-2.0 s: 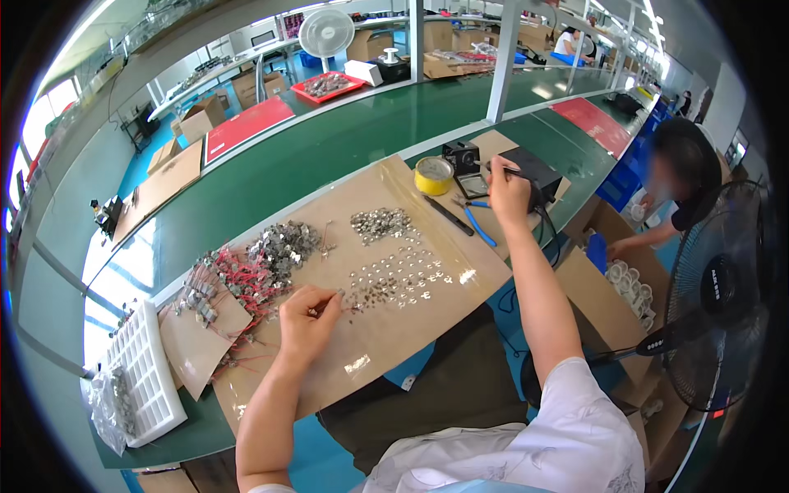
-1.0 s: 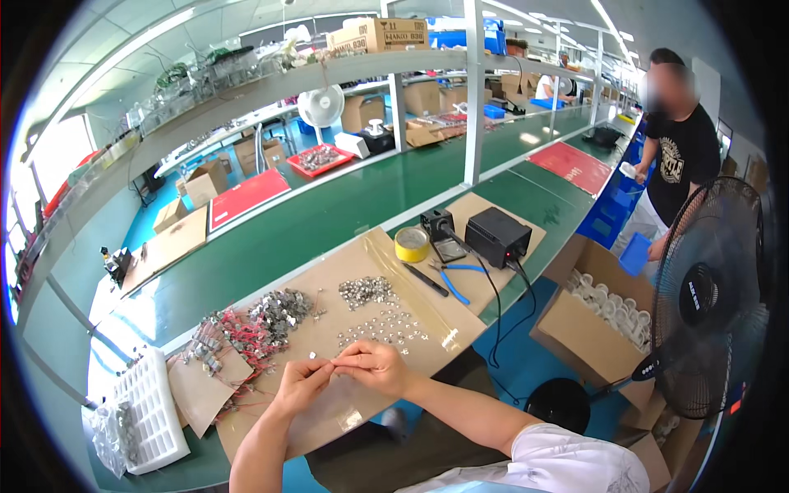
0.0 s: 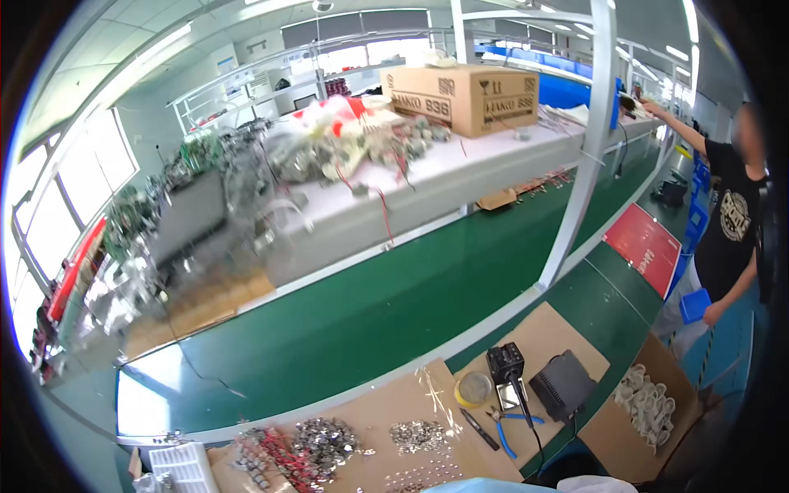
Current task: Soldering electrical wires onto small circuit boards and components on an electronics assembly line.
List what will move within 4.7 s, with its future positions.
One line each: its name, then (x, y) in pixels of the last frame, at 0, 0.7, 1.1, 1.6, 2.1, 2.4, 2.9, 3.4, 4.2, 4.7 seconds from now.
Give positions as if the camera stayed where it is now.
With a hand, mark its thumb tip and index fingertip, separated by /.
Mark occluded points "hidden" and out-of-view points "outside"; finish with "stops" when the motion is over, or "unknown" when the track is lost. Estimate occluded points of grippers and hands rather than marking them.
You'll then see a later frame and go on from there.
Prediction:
small red plastic bin: (335, 117) (335, 117) (334, 127) (329, 109) (553, 120) (565, 309) (529, 335) stops
red-wired circuit board assembly: (347, 492) outside outside outside outside outside outside outside outside (231, 491)
left hand: outside outside outside outside outside outside outside outside outside outside/(236, 492)
right hand: (390, 482)/(376, 471) (352, 60)/(348, 52) (353, 99)/(372, 95) (358, 100)/(373, 103) (608, 109)/(612, 117) (594, 309)/(596, 309) (549, 341)/(555, 342) (583, 342)/(584, 326) (438, 465)/(437, 461) (434, 458)/(431, 455)

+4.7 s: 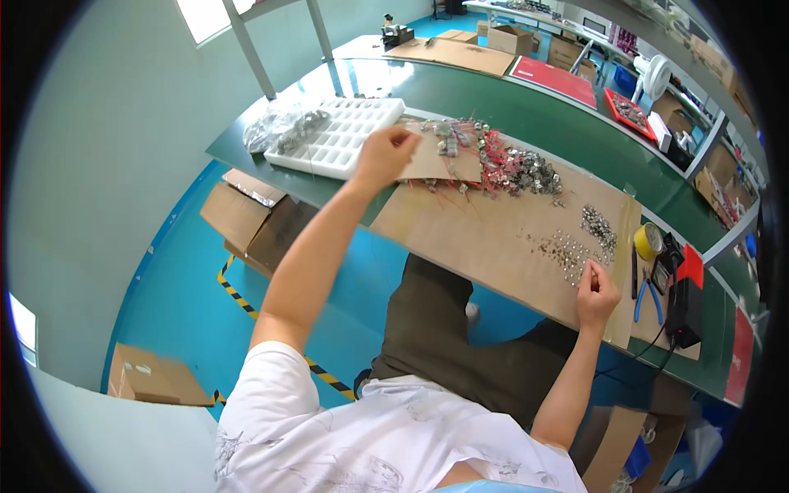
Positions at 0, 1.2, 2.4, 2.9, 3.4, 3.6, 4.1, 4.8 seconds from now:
black soldering iron: (672, 274) (672, 274) (667, 285) (585, 253) (596, 264) (597, 264) (579, 253) (532, 249)
red-wired circuit board assembly: hidden (446, 150) (521, 246) (521, 246) (521, 246) (521, 246) (510, 256) (503, 254)
left hand: (419, 138)/(414, 142) (430, 155)/(440, 146) (514, 205)/(513, 203) (522, 191)/(516, 188) (542, 226)/(535, 219) (528, 237)/(525, 227) (493, 255)/(497, 249) (493, 247)/(488, 238)
right hand: (589, 266)/(589, 261) (657, 283)/(653, 280) (664, 282)/(674, 278) (578, 253)/(588, 243) (589, 258)/(597, 252) (585, 258)/(588, 248) (556, 256)/(559, 242) (525, 264)/(529, 240)

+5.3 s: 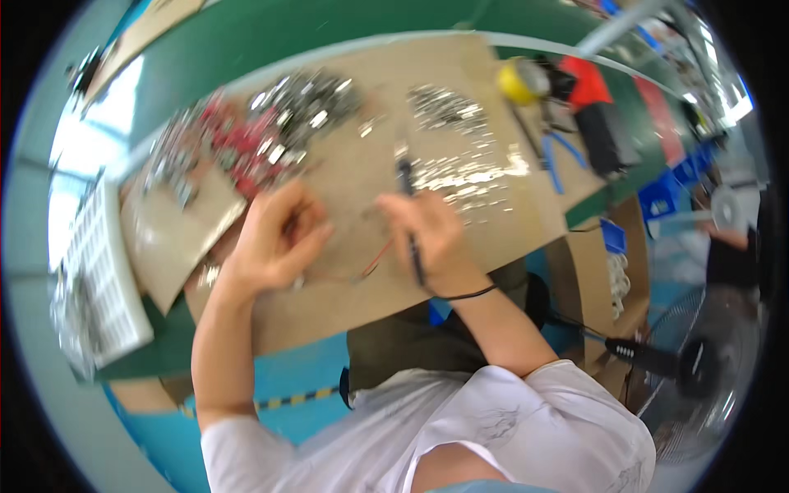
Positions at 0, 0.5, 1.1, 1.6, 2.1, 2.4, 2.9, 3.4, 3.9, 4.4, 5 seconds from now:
black soldering iron: (408, 197) (393, 196) (395, 191) (467, 210) (439, 249) (435, 246) (432, 244) (432, 245) (422, 241) (375, 241) (433, 235)
red-wired circuit board assembly: (355, 279) (350, 285) (352, 280) (352, 282) (352, 282) (352, 282) (352, 282) (352, 282) (352, 282) (329, 261) (356, 240)
left hand: (323, 231)/(310, 224) (324, 224)/(316, 220) (333, 171)/(325, 171) (344, 203)/(339, 197) (345, 218)/(342, 213) (347, 218)/(343, 212) (347, 216)/(344, 210) (351, 216)/(348, 210) (334, 184)/(331, 180) (321, 229)/(336, 219) (360, 243)/(358, 239)
right hand: (398, 222)/(385, 202) (386, 221)/(373, 208) (378, 211)/(371, 195) (464, 224)/(466, 190) (431, 244)/(432, 229) (431, 241)/(431, 228) (428, 240)/(427, 227) (426, 242)/(426, 229) (388, 263)/(389, 241) (363, 270)/(350, 253) (402, 237)/(406, 230)

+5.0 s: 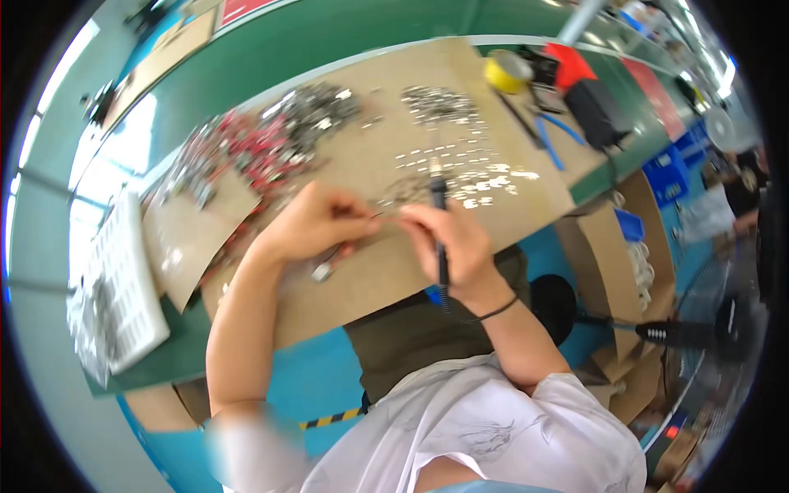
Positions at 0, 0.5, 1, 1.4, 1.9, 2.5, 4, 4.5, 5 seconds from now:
black soldering iron: (440, 212) (437, 222) (439, 232) (439, 228) (439, 228) (438, 229) (422, 190) stops
red-wired circuit board assembly: (367, 224) (360, 218) (362, 220) (364, 219) (367, 221) (368, 222) (354, 217) (364, 220) (343, 206)
left hand: (372, 231)/(370, 229) (362, 210)/(357, 204) (359, 205)/(354, 202) (363, 204)/(354, 201) (365, 206)/(360, 204) (366, 206)/(359, 204) (355, 209)/(346, 208) (366, 209)/(358, 206) (344, 196)/(336, 192)
right hand: (412, 220)/(413, 207) (426, 242)/(424, 205) (437, 230)/(431, 216) (437, 227)/(431, 212) (437, 226)/(433, 212) (437, 227)/(431, 212) (425, 207)/(404, 184) (427, 200)/(412, 185) (424, 200)/(409, 186)

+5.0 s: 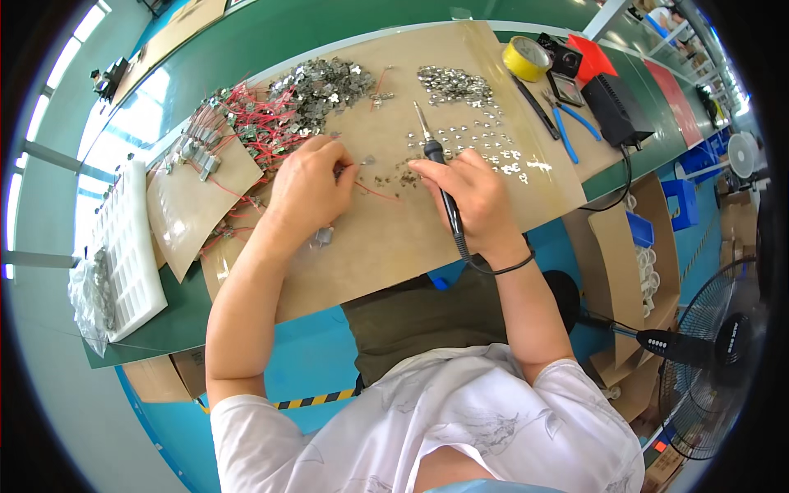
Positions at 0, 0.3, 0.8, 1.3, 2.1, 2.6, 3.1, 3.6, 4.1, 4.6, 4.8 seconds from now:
black soldering iron: (440, 170) (471, 180) (496, 202) (486, 208) (477, 214) (480, 207) (478, 206) (482, 204) (498, 201) (477, 199) (479, 200)
red-wired circuit board assembly: (351, 180) (343, 176) (400, 188) (401, 187) (399, 190) (400, 186) (401, 182) (391, 199) (393, 188) (396, 176) (397, 172)
left hand: (354, 170)/(346, 165) (338, 136)/(332, 119) (396, 160)/(387, 162) (392, 183)/(387, 181) (391, 190)/(386, 189) unknown
right hand: (435, 180)/(421, 164) (453, 179)/(454, 150) (489, 199)/(485, 184) (481, 202)/(477, 189) (469, 207)/(468, 197) (473, 201)/(471, 190) (475, 200)/(471, 189) (477, 200)/(472, 188) (490, 194)/(485, 183) (468, 193)/(466, 182) (472, 194)/(468, 182)

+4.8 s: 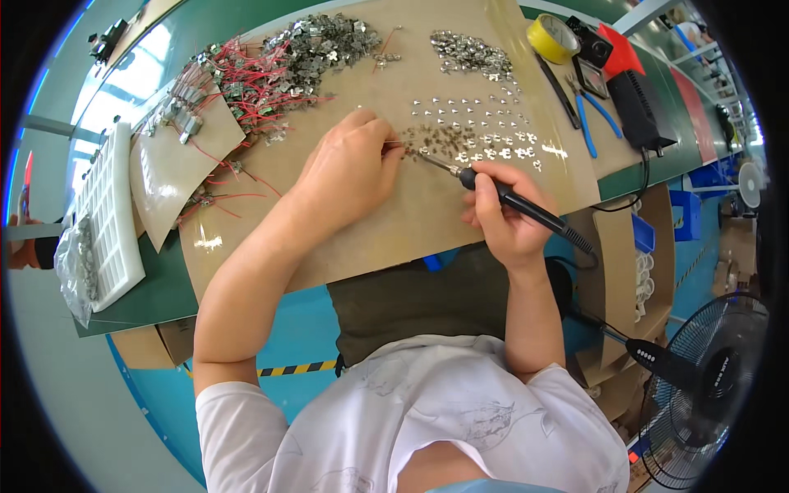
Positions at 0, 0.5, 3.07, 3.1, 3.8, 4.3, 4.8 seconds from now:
black soldering iron: (487, 187) (488, 189) (501, 189) (501, 186) (454, 27) (368, 38) (388, 38)
red-wired circuit board assembly: (397, 145) (402, 152) (397, 150) (399, 150) (377, 119) stops
left hand: (396, 150)/(387, 144) (401, 157)/(394, 155) (401, 155)/(396, 153) (394, 156)/(388, 154) (409, 158)/(401, 155) (414, 163)/(403, 159) (412, 165)/(403, 159)
right hand: (480, 179)/(477, 166) (483, 182)/(479, 168) (500, 178)/(497, 164) (495, 174)/(492, 160) (430, 33)/(412, 21) (362, 64)/(340, 42) (388, 63)/(359, 47)

